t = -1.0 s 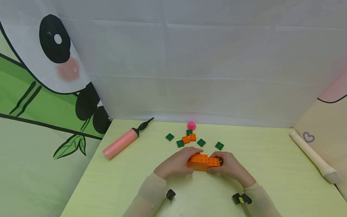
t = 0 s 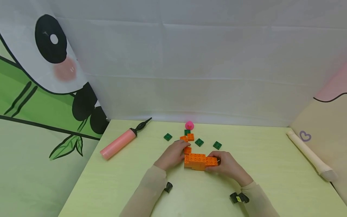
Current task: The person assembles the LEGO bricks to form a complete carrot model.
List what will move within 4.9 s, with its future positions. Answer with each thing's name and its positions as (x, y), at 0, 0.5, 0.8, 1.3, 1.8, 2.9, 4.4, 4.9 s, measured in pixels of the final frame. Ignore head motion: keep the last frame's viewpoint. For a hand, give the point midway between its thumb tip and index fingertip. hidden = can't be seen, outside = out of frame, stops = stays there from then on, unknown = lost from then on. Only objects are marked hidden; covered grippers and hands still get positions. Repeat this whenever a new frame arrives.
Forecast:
orange LEGO carrot body: (200, 163) (200, 162) (200, 163) (204, 165) (207, 162) (206, 162) (200, 161) (200, 161)
small orange LEGO brick: (188, 150) (187, 149) (191, 144) (210, 151) (210, 158) (209, 159) (210, 156) (210, 156)
left hand: (183, 149) (184, 148) (188, 144) (205, 151) (205, 158) (204, 160) (187, 138) (182, 137)

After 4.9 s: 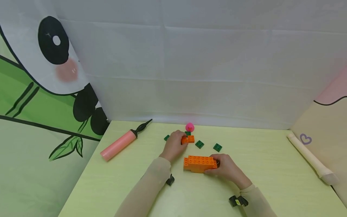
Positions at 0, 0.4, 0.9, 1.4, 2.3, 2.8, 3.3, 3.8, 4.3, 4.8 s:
small orange LEGO brick: (184, 140) (183, 138) (182, 136) (182, 137) (192, 147) (197, 155) (196, 160) (195, 163) stops
left hand: (182, 139) (180, 137) (177, 137) (178, 137) (188, 147) (192, 157) (191, 161) (189, 165) stops

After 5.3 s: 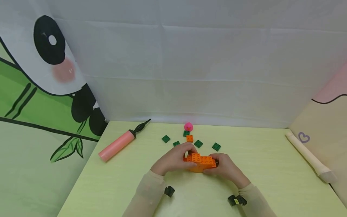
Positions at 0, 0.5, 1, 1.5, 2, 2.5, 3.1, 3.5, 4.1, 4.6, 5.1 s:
small orange LEGO brick: (190, 138) (190, 138) (189, 139) (190, 139) (191, 140) (194, 139) (201, 146) (203, 155) (202, 159) stops
left hand: (192, 160) (186, 144) (186, 137) (186, 140) (187, 141) (191, 140) (198, 148) (199, 157) (198, 161) stops

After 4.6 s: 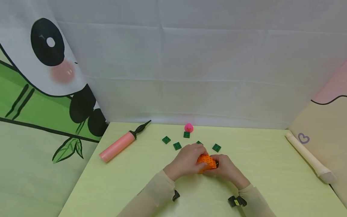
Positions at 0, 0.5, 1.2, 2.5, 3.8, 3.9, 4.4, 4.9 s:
green square LEGO brick: (177, 146) (177, 146) (177, 146) (177, 145) (185, 142) (188, 142) (205, 151) (210, 157)
left hand: (201, 160) (200, 161) (201, 160) (173, 145) (181, 143) (183, 143) (200, 152) (204, 158)

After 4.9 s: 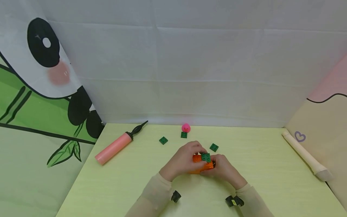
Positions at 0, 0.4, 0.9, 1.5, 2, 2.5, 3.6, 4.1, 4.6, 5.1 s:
orange LEGO carrot body: (198, 169) (198, 169) (199, 169) (197, 169) (198, 165) (197, 165) (200, 154) (199, 158) stops
small orange LEGO brick: (195, 158) (195, 158) (195, 158) (195, 158) (196, 155) (195, 154) (197, 147) (196, 151) stops
small orange LEGO brick: (200, 158) (200, 158) (200, 158) (200, 158) (201, 154) (201, 154) (204, 147) (203, 151) stops
green square LEGO brick: (206, 157) (206, 158) (207, 158) (206, 159) (208, 155) (207, 155) (211, 146) (210, 151) stops
green square LEGO brick: (163, 140) (163, 140) (163, 140) (163, 140) (163, 140) (163, 140) hidden (167, 136) (167, 135) (170, 137)
left hand: (201, 158) (201, 158) (201, 158) (201, 159) (202, 156) (202, 156) (173, 131) (164, 135) (163, 136) (168, 138)
right hand: (198, 169) (198, 169) (198, 169) (196, 166) (197, 163) (197, 163) (201, 155) (200, 159) stops

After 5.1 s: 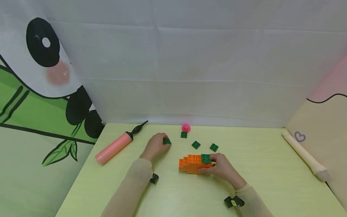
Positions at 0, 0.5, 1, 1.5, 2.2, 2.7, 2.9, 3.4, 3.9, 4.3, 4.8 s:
green square LEGO brick: (166, 142) (174, 143) (181, 153) (183, 161) stops
green square LEGO brick: (184, 135) (184, 135) (184, 135) (184, 135) (184, 135) (184, 135) (184, 135) (184, 135) (184, 135) (184, 138) (182, 143)
left hand: (165, 142) (172, 143) (179, 153) (181, 162) (182, 164) (181, 163) (181, 163) (183, 159) (178, 141) stops

